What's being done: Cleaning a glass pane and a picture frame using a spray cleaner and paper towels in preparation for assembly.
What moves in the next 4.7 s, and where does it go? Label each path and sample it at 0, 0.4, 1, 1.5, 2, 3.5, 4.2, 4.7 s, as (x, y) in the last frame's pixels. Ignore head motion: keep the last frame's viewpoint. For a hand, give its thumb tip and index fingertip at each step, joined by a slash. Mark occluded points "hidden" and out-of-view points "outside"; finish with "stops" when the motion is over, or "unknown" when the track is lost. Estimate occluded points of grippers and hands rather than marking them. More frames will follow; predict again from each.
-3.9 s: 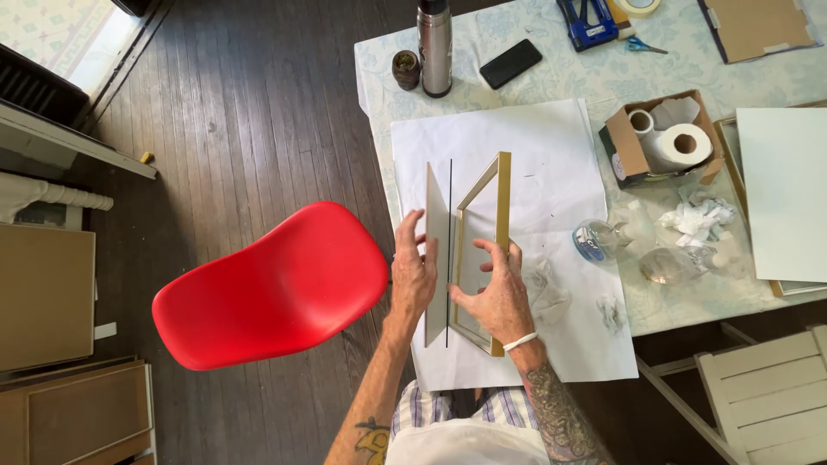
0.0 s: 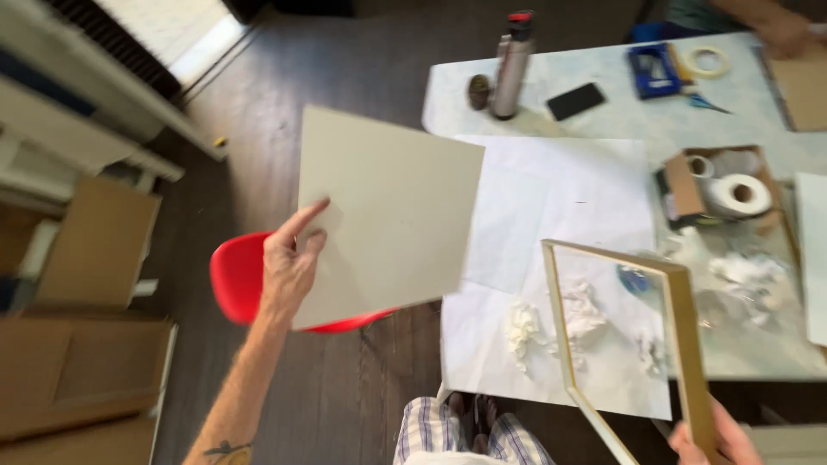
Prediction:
gold picture frame: (627, 368) (499, 343) (341, 254) (351, 245) (364, 254) (366, 246) stops
white backing board: (385, 217) (221, 365) (239, 227) (267, 195) (243, 221) (274, 265) (286, 271) (286, 271)
left hand: (319, 235)/(324, 203) (171, 437)/(104, 406) (201, 297)/(206, 280) (235, 236)/(232, 219) (230, 245)/(222, 236) (251, 285)/(233, 268) (280, 268)/(280, 272) (406, 328)/(409, 326)
right hand: (683, 439)/(693, 383) (547, 412)/(561, 360) (377, 283)/(375, 302) (384, 281)/(378, 291) (390, 304)/(390, 307) (385, 306)/(399, 311) (375, 355)/(375, 356) (520, 436)/(518, 435)

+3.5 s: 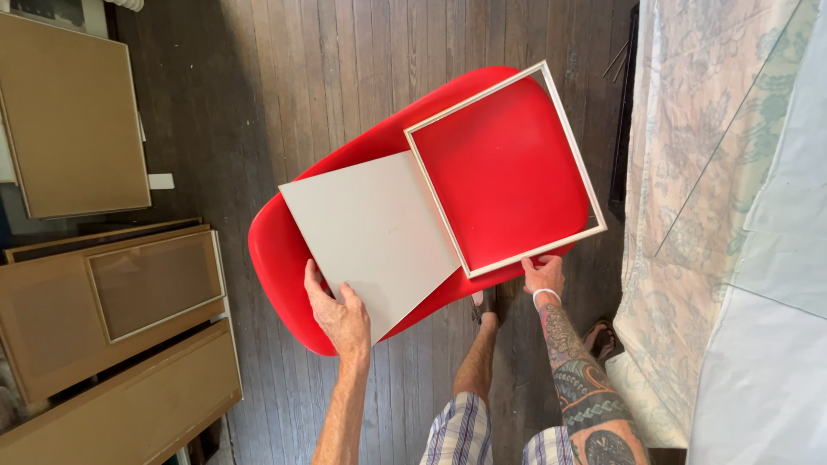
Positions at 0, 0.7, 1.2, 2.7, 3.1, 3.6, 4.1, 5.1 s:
white backing board: (372, 239) (393, 247) stops
clear glass pane: (762, 174) (762, 174) (762, 174) (762, 174) (762, 174) (762, 174) (820, 177) outside
folded white paper towel: hidden hidden hidden outside (617, 295) (690, 150) (750, 167) outside
left hand: (345, 288)/(308, 260) (432, 330)/(428, 325) outside/(727, 464) outside (633, 310)/(611, 297) (689, 149)/(675, 152) (769, 163)/(755, 158) outside
right hand: (525, 259)/(542, 262) (546, 374)/(546, 374) outside outside outside outside outside unknown

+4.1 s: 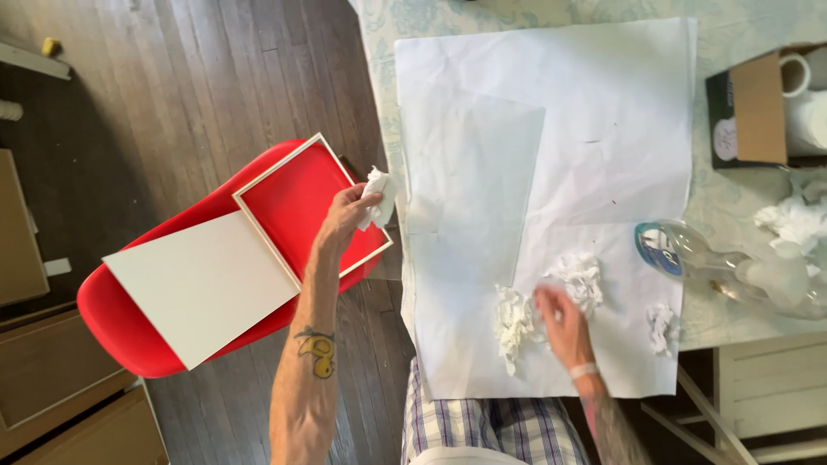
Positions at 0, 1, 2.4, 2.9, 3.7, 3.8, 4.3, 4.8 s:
clear glass pane: (459, 194) (498, 271) (476, 349) (456, 367) (465, 352) (463, 350) (451, 335) (455, 342)
folded white paper towel: (377, 199) (403, 379) (435, 399) (435, 397) (432, 419) (424, 415) (398, 395) (397, 405)
clear spray bottle: (756, 292) (756, 292) (756, 292) (756, 292) (720, 387) (668, 394) (611, 389) (613, 406)
left hand: (381, 196)/(385, 192) (406, 392)/(407, 386) (419, 395)/(420, 364) (428, 398)/(431, 375) (423, 420)/(421, 386) (422, 415)/(414, 386) (388, 403)/(380, 374) (390, 411)/(383, 383)
right hand: (540, 296)/(533, 292) (503, 315)/(498, 311) (814, 387)/outside (821, 295)/outside (745, 411)/(739, 401) (672, 420)/(685, 413) (601, 429)/(611, 432) (604, 446)/(629, 456)

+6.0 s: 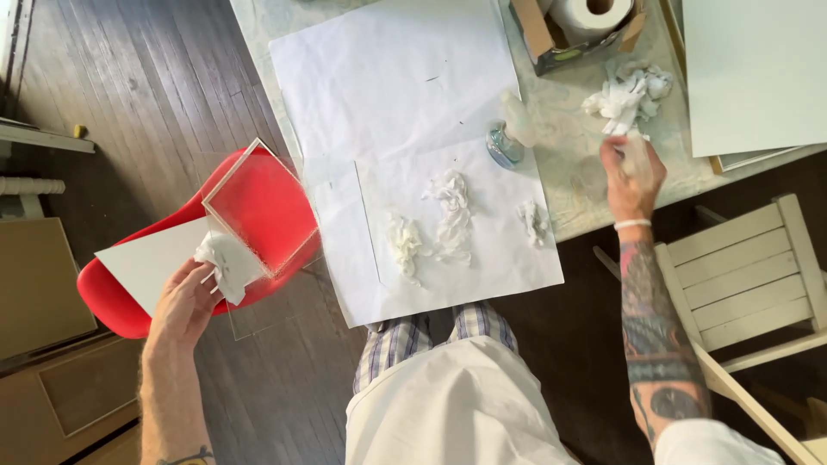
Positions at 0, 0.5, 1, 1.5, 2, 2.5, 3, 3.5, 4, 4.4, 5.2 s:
clear glass pane: (297, 239) (294, 235) (275, 221) (275, 215) (283, 215) (281, 207) (273, 207) (273, 211) stops
folded white paper towel: (226, 265) (224, 267) (222, 266) (217, 267) (220, 264) (217, 258) stops
clear spray bottle: (633, 161) (603, 172) (603, 172) (603, 172) (603, 172) hidden hidden hidden hidden hidden hidden
crumpled white paper towel: (451, 214) (451, 214) (423, 190) (425, 184) (418, 179) (327, 141) (148, 143) (306, 168) (269, 192) (323, 193) (322, 219)
left hand: (214, 260)/(224, 247) (209, 263)/(215, 252) (207, 257)/(218, 254) (205, 259)/(211, 258) (206, 256)/(212, 254) (202, 254)/(211, 251) (199, 252)/(210, 247) (204, 258)/(215, 248) (205, 259)/(218, 252) (204, 261)/(213, 248) (201, 264)/(210, 249)
right hand: (604, 143)/(606, 144) (597, 207)/(620, 200) (443, 194)/(449, 176) (491, 182)/(497, 177) (452, 203)/(455, 195) (361, 173)/(359, 165) (207, 182)/(194, 170) (341, 196)/(339, 188) (318, 207)/(315, 204) (352, 208)/(355, 204) (358, 234)/(354, 226)

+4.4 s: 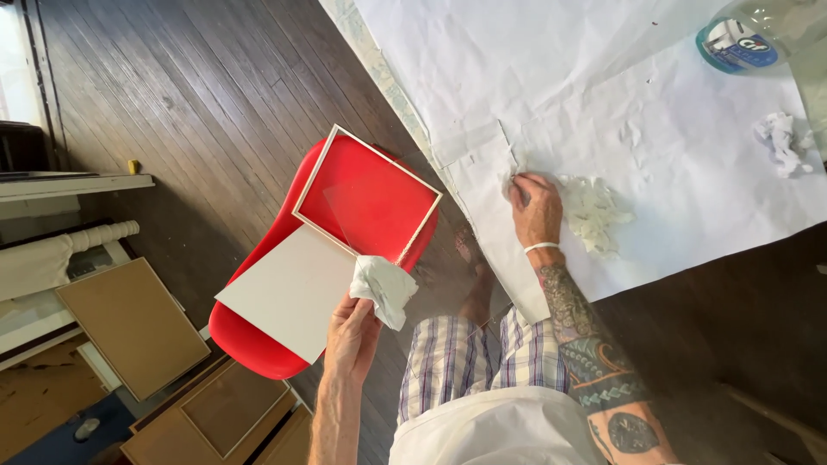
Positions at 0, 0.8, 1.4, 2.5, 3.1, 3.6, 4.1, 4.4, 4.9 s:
crumpled white paper towel: (509, 178) (521, 212) (539, 205) (386, 373) (394, 388) (365, 418) (393, 305) (526, 196) (482, 168)
right hand: (509, 186)/(512, 180) (531, 217)/(524, 209) (527, 224)/(524, 215) (419, 370)/(406, 367) (426, 381)/(417, 373) (402, 396)/(390, 392) (420, 299)/(410, 291) (514, 202)/(511, 190) (482, 177)/(479, 164)

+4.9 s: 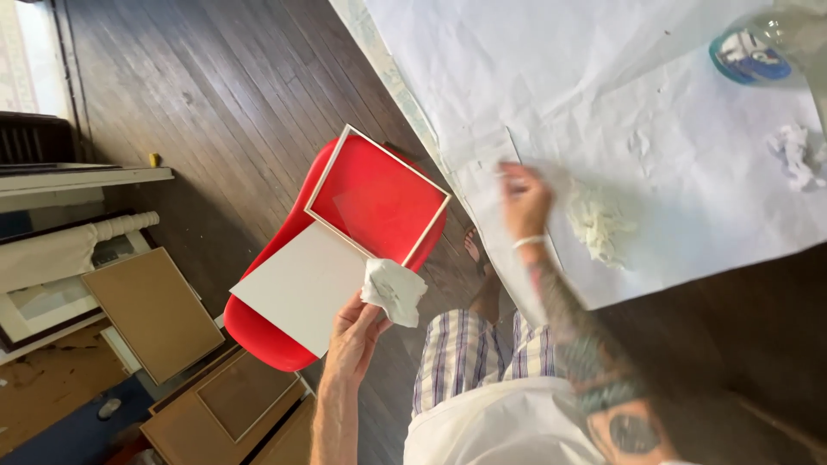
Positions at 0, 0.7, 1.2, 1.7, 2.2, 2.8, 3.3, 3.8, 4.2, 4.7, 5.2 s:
crumpled white paper towel: (494, 174) (514, 133) (513, 114) (412, 184) (580, 121) stops
crumpled yellowish paper towel: (601, 222) (601, 222) (601, 222) (601, 222) (589, 205) (472, 131) (507, 132) (502, 132) (465, 138) (513, 132) (503, 156)
right hand: (494, 182)/(491, 169) (503, 151)/(498, 138) (505, 140)/(503, 130) (435, 194)/(432, 176) (579, 218)/(600, 204) (474, 153)/(472, 148) (519, 158)/(511, 149) (497, 156)/(494, 151) (468, 159)/(465, 148) (494, 157)/(493, 151) (493, 180)/(489, 171)

